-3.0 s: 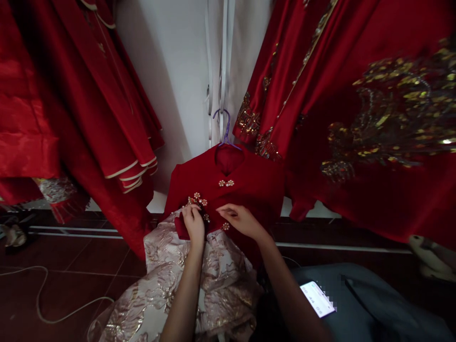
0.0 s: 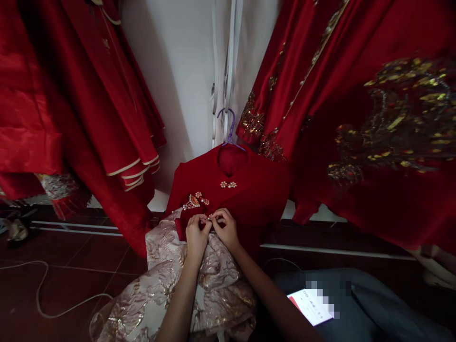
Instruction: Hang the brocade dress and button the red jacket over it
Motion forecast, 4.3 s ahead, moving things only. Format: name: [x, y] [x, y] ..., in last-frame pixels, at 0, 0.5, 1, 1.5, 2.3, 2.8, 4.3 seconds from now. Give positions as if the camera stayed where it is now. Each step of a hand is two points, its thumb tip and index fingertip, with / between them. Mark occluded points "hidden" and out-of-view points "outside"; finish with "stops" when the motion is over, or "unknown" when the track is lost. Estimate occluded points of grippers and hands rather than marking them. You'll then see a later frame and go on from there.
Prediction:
left hand: [208, 222]/[208, 220] [207, 222]/[207, 218] [207, 225]/[206, 220] [209, 224]/[208, 221] [213, 220]/[217, 222] [203, 201]/[203, 201] [227, 202]/[224, 196]
right hand: [214, 218]/[213, 219] [215, 217]/[213, 218] [224, 218]/[219, 219] [223, 216]/[219, 215] [221, 215]/[217, 218] [229, 213]/[224, 222] [226, 214]/[220, 218]

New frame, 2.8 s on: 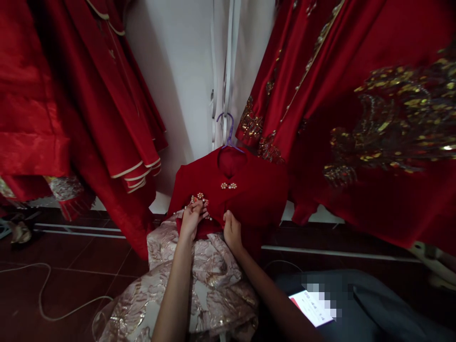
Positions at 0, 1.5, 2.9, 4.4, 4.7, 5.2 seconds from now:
red jacket with jeweled clasps: [229, 196] [232, 196] [227, 175] [191, 221] stops
pale pink brocade dress: [192, 284] [192, 284] [192, 284] [211, 263] [208, 263] [210, 266]
left hand: [203, 202]/[203, 202] [227, 203]/[224, 197] [182, 167]/[183, 160] [198, 168]/[197, 172] [181, 178]/[183, 182] [209, 190]/[212, 188]
right hand: [228, 214]/[224, 223] [226, 215]/[220, 219] [245, 172]/[259, 172] [278, 170]/[272, 170] [294, 174]/[289, 173] [281, 194]/[274, 192]

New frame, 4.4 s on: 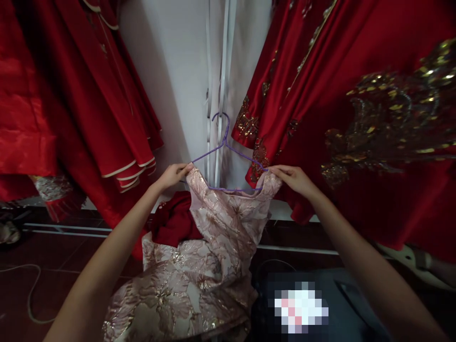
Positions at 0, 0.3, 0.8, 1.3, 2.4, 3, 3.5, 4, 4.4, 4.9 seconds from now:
red jacket with jeweled clasps: [175, 220] [175, 220] [175, 220] [175, 220] [175, 220] [175, 220] [175, 220] [175, 220] [178, 221] [187, 196]
pale pink brocade dress: [203, 263] [201, 263] [203, 267] [206, 265] [206, 263] [204, 261] [205, 262] [207, 261] [207, 267] [214, 268]
left hand: [192, 168]/[192, 172] [175, 177]/[177, 182] [203, 190]/[206, 187] [207, 191]/[213, 190] [176, 187]/[177, 190] [184, 169]/[186, 172] [193, 175]/[195, 176] [174, 215]/[170, 194] [166, 199]/[166, 201] [192, 153]/[189, 155]
right hand: [272, 170]/[266, 170] [287, 174]/[282, 173] [274, 194]/[267, 192] [308, 173]/[303, 173] [265, 158]/[264, 160] [261, 162]/[261, 165] [267, 160]/[267, 164] [264, 158]/[263, 163] [262, 157]/[263, 164] [259, 166]/[262, 175]

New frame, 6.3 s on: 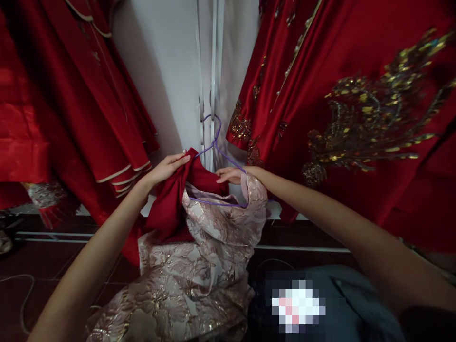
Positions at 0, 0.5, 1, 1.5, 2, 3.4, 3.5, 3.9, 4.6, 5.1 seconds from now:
red jacket with jeweled clasps: [182, 192] [208, 185] [217, 186] [221, 194] [218, 197] [217, 201] stops
left hand: [190, 159]/[194, 164] [195, 163]/[195, 170] [197, 167]/[195, 174] [189, 176]/[190, 172] [212, 208]/[214, 206] [211, 203]/[215, 202] [210, 203]/[213, 203] [219, 214]/[226, 202] [226, 216]/[226, 219] [188, 214]/[183, 210]

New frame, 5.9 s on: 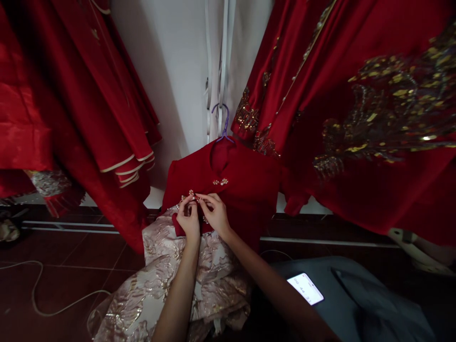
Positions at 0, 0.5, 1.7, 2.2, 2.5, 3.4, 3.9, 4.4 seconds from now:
left hand: [194, 203]/[192, 197] [196, 202]/[193, 197] [207, 227]/[207, 224] [204, 222]/[199, 219] [204, 223]/[200, 217] [205, 225]/[203, 221] [207, 225]/[205, 223] [204, 226]/[201, 218]
right hand: [202, 201]/[197, 194] [202, 199]/[196, 193] [218, 227]/[223, 226] [206, 221]/[211, 222] [208, 223]/[213, 224] [210, 223]/[213, 225] [210, 221]/[213, 223] [217, 219]/[216, 222]

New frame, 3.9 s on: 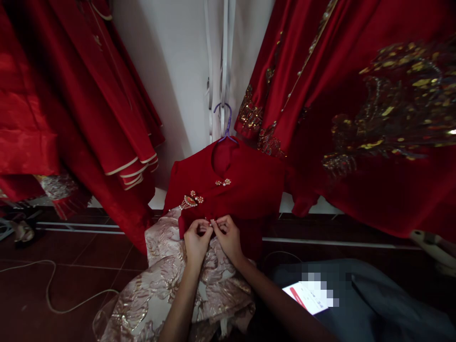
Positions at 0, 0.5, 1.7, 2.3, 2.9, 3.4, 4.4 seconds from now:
left hand: [211, 227]/[209, 224] [208, 227]/[205, 219] [211, 226]/[208, 222] [207, 229]/[212, 227] [194, 200]/[196, 199] [198, 201]/[200, 199] [199, 202]/[199, 198]
right hand: [214, 222]/[217, 225] [221, 220]/[221, 224] [218, 223]/[218, 221] [215, 234]/[215, 225] stops

